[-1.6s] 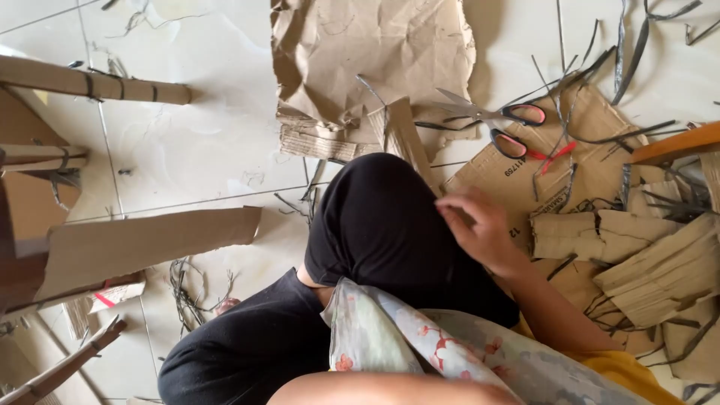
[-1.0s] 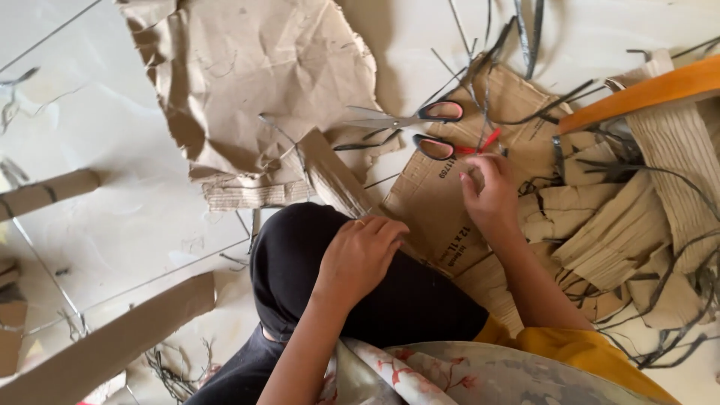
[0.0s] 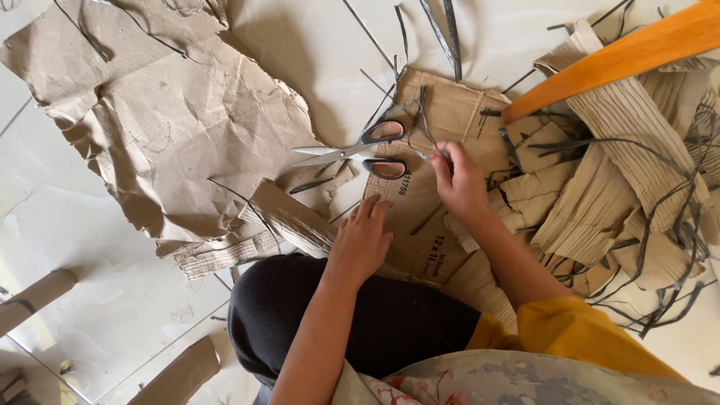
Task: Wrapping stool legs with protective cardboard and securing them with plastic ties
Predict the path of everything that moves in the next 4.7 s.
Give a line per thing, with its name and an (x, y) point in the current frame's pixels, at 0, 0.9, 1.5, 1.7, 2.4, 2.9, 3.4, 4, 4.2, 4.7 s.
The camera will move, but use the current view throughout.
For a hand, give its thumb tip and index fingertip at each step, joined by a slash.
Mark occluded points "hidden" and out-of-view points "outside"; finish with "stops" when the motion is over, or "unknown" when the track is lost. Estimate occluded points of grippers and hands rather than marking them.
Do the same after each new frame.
bundle of corrugated cardboard scraps and ties: (602, 186) (654, 155) (628, 152) (629, 150) (548, 168) (470, 160) (118, 329) (154, 163) (192, 95) (284, 15)
left hand: (389, 236)/(389, 205) (442, 232)/(450, 212) (520, 200)/(523, 162) (510, 200)/(511, 153) (527, 215)/(478, 181) (516, 178)/(450, 154) (219, 269)/(186, 249) (246, 179)/(229, 163) (273, 140)/(269, 134) (337, 65)/(336, 82)
right hand: (431, 158)/(437, 148) (567, 162)/(589, 144) (570, 150)/(630, 122) (546, 159)/(595, 142) (515, 184)/(553, 158) (480, 171)/(483, 158) (182, 243)/(174, 237) (220, 152)/(209, 124) (272, 100)/(271, 48) (327, 41)/outside

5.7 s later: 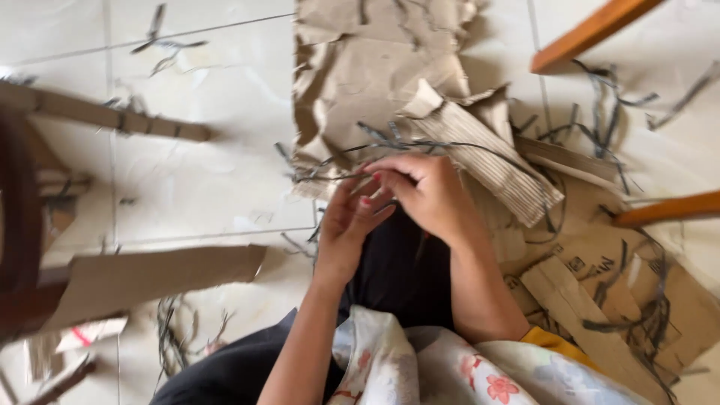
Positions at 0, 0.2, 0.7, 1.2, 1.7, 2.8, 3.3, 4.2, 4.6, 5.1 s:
long brown cardboard strip: (163, 276) (163, 276) (163, 276) (163, 276) (163, 276) (260, 315) (250, 320) (187, 340) (173, 337) (144, 362)
black plastic tie: (360, 174) (255, 265) (266, 270) (287, 250) (288, 215) (233, 299) (168, 343) (149, 392) (164, 370) (143, 392)
red plastic tie: hidden (344, 292) (346, 282) (348, 275) stops
left hand: (365, 202)/(365, 172) (281, 251)/(293, 228) (329, 304)/(324, 287) (261, 395)/(276, 381) (223, 339)/(215, 318) (211, 325)/(221, 299) (134, 385)/(151, 384) (167, 391)/(170, 388) (153, 380)/(150, 385) (150, 390)/(155, 382)
right hand: (373, 177)/(366, 170) (281, 251)/(269, 255) (299, 254)/(291, 249) (317, 233)/(308, 227) (323, 229)/(326, 223) (188, 347)/(184, 310) (170, 339)/(198, 299) (100, 391)/(151, 346) (187, 347)/(169, 351) outside

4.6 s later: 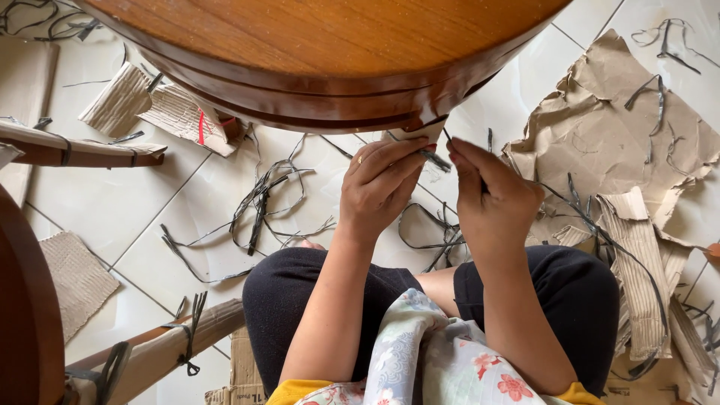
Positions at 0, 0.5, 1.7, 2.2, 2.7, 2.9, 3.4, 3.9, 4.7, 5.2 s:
long brown cardboard strip: (425, 135) (418, 135) (411, 141) (390, 146) (361, 155) stops
black plastic tie: (434, 152) (440, 154) (430, 130) (429, 128) (418, 132) (412, 137) (427, 130) (438, 128) (422, 122) (423, 127)
left hand: (419, 153)/(427, 155) (426, 158)/(433, 155) (416, 140)/(416, 140) (401, 136)/(403, 131) (408, 150)/(403, 148) (384, 138)/(387, 140) (371, 117)/(380, 121) (407, 134)/(406, 131) (402, 155)/(400, 145) (401, 156)/(397, 142)
right hand: (463, 148)/(454, 139) (417, 202)/(410, 188) (429, 143)/(416, 155) (425, 144)/(415, 151) (420, 143)/(414, 146) (417, 147)/(416, 145) (450, 119)/(446, 131) (450, 126)/(447, 137) (406, 152)/(417, 142) (413, 147)/(410, 150)

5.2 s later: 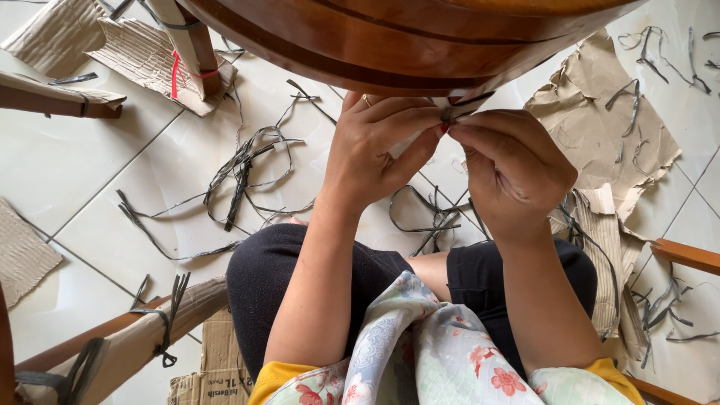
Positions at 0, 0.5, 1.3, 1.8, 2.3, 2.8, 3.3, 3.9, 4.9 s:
black plastic tie: (452, 113) (446, 108) (445, 111) (449, 115) (445, 114) (443, 115) (450, 118) (513, 108) (513, 108)
black plastic tie: (411, 209) (411, 209) (411, 209) (411, 209) (411, 209) (411, 209) (411, 209) (429, 208) (497, 134)
left hand: (440, 136)/(440, 121) (443, 126)/(437, 113) (434, 126)/(405, 153) (436, 124)/(398, 105) (443, 126)/(404, 90) (433, 128)/(382, 128) (417, 124)/(372, 133) (408, 227)/(397, 210) (392, 185)/(381, 171)
right hand: (454, 128)/(455, 131) (447, 125)/(454, 124) (459, 114)/(447, 117) (456, 117)/(455, 122) (456, 117)/(455, 121) (447, 126)/(451, 126) (470, 127)/(474, 130) (457, 218)/(455, 210) (514, 157)/(516, 156)

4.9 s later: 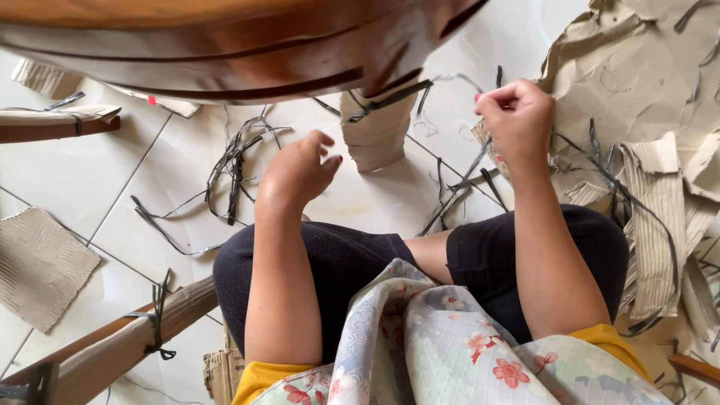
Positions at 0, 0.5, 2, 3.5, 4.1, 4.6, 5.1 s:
black plastic tie: (450, 79) (424, 97) (370, 146) (357, 131) (355, 132) (355, 126) (341, 132)
left hand: (337, 165)/(327, 149) (331, 84)/(333, 53) (353, 153)/(364, 156) (354, 130)/(350, 130) (352, 116)/(342, 115) (360, 141)/(361, 137) (318, 129)/(332, 129)
right hand: (483, 101)/(485, 100) (418, 69)/(408, 64) (382, 158)/(363, 164) (375, 142)/(363, 157) (379, 138)/(361, 144) (370, 142)/(363, 148) (366, 145)/(357, 144)

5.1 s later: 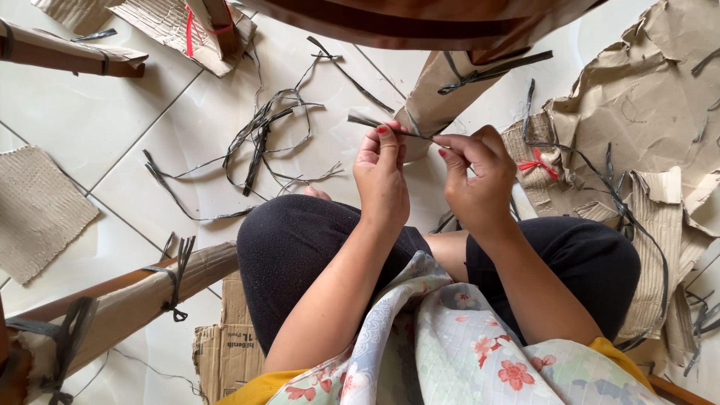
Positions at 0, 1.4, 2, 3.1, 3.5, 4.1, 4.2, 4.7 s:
black plastic tie: (412, 133) (436, 127) (444, 130) (436, 132) (435, 129) (436, 127) (436, 127) (427, 128)
left hand: (387, 127)/(399, 130) (392, 125)/(400, 125) (437, 130)/(437, 134) (425, 125)/(432, 129) (423, 125)/(426, 129) (430, 140)/(419, 114) (430, 141)/(415, 116) (424, 140)/(411, 132)
right hand: (437, 148)/(428, 146) (469, 141)/(462, 149) (464, 152)/(459, 159) (442, 140)/(444, 140) (443, 137)/(441, 134) (439, 135)/(445, 131) (443, 133)/(443, 129) (438, 133)/(432, 129)

